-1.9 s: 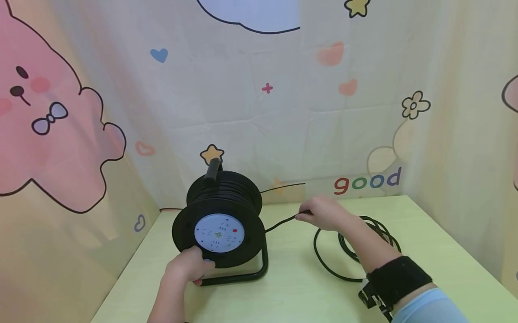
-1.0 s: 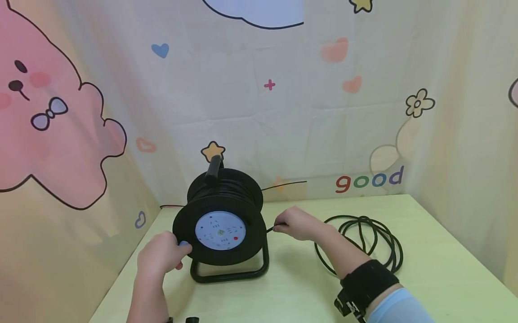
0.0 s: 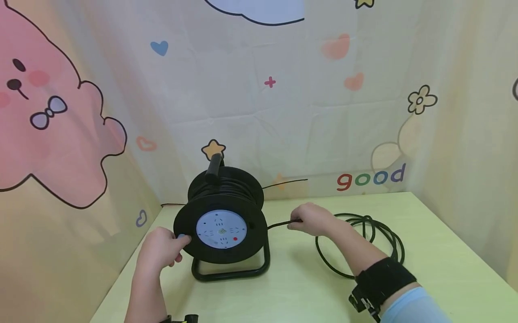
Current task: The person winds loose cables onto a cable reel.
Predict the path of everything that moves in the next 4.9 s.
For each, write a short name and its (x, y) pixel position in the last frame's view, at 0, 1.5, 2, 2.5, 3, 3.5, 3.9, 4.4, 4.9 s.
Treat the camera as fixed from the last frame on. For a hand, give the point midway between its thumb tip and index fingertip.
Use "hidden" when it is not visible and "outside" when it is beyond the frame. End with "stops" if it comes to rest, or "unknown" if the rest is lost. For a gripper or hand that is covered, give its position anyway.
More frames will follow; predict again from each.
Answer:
black power cable with white plug: (360, 235) (347, 239) (341, 240) (333, 241) (328, 245) (327, 246) (336, 236) (330, 245) (332, 243)
left hand: (192, 241) (191, 238) (193, 227) (201, 212) (213, 204) (229, 205) (238, 211) stops
right hand: (295, 225) (342, 215) (329, 215) (314, 214) (299, 215) (286, 220) (280, 225) (298, 225) (336, 228)

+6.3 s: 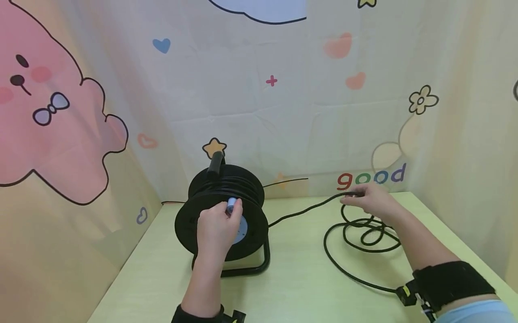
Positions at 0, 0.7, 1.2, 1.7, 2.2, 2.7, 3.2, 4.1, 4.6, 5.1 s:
black power cable with white plug: (352, 229) (358, 227) (358, 230) (354, 235) (358, 225) (352, 229) (346, 218) (342, 230) (352, 231) (352, 232)
left hand: (238, 209) (239, 210) (247, 213) (262, 225) (262, 242) (253, 247) stops
right hand: (343, 199) (350, 204) (340, 206) (315, 211) (294, 218) (279, 224) (302, 224) (353, 201) (358, 199) (357, 199)

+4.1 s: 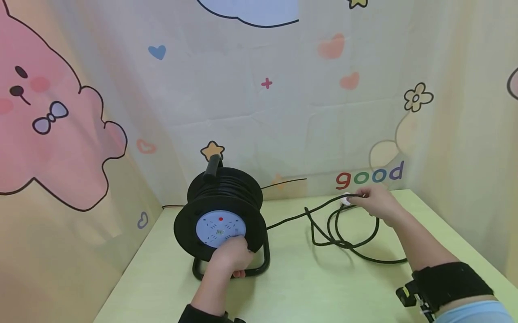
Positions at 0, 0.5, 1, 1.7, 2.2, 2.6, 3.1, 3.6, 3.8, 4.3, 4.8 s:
black power cable with white plug: (340, 229) (350, 230) (350, 231) (345, 232) (343, 233) (342, 233) (335, 242) (334, 229) (334, 229) (334, 229) (338, 236)
left hand: (253, 245) (253, 246) (252, 246) (234, 258) (217, 259) (203, 255) (192, 241) (194, 230) stops
right hand: (351, 200) (355, 197) (354, 198) (333, 201) (318, 205) (304, 210) (286, 216) (275, 223) (272, 224) (281, 229) (310, 222)

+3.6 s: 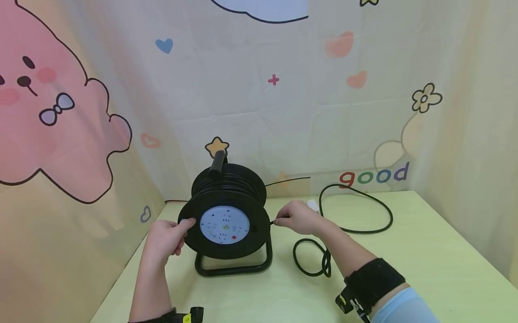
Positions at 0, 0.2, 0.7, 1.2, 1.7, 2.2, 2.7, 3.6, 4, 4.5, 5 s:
black power cable with white plug: (338, 229) (338, 229) (338, 228) (341, 236) (333, 226) (338, 224) (342, 216) (342, 220) (338, 219) (341, 218) (346, 211)
right hand: (278, 221) (276, 222) (285, 227) (314, 221) (323, 204) (333, 203) (337, 194) (353, 207) (339, 208) (358, 211) (368, 202)

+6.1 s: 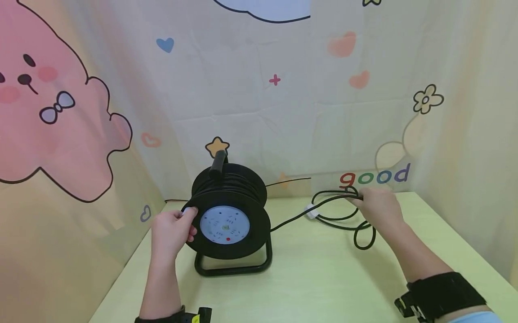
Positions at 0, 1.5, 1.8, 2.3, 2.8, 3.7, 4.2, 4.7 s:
black power cable with white plug: (344, 215) (316, 215) (322, 214) (333, 203) (331, 207) (341, 200) (341, 208) (341, 213)
left hand: (203, 214) (256, 210) (255, 210) (256, 210) (253, 210) (253, 209) (255, 211) (258, 211)
right hand: (353, 202) (300, 228) (306, 233) (329, 222) (336, 208) (351, 186) (355, 191) (363, 195)

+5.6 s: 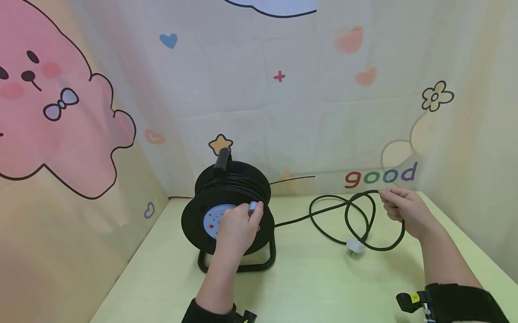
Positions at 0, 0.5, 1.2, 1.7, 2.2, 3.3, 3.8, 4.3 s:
black power cable with white plug: (348, 214) (346, 214) (330, 211) (324, 214) (311, 218) (305, 233) (325, 236) (347, 230)
left hand: (262, 210) (263, 214) (269, 228) (271, 241) (264, 246) (246, 256) stops
right hand: (381, 197) (368, 195) (337, 187) (319, 190) (305, 196) (291, 210) (332, 203) (354, 200)

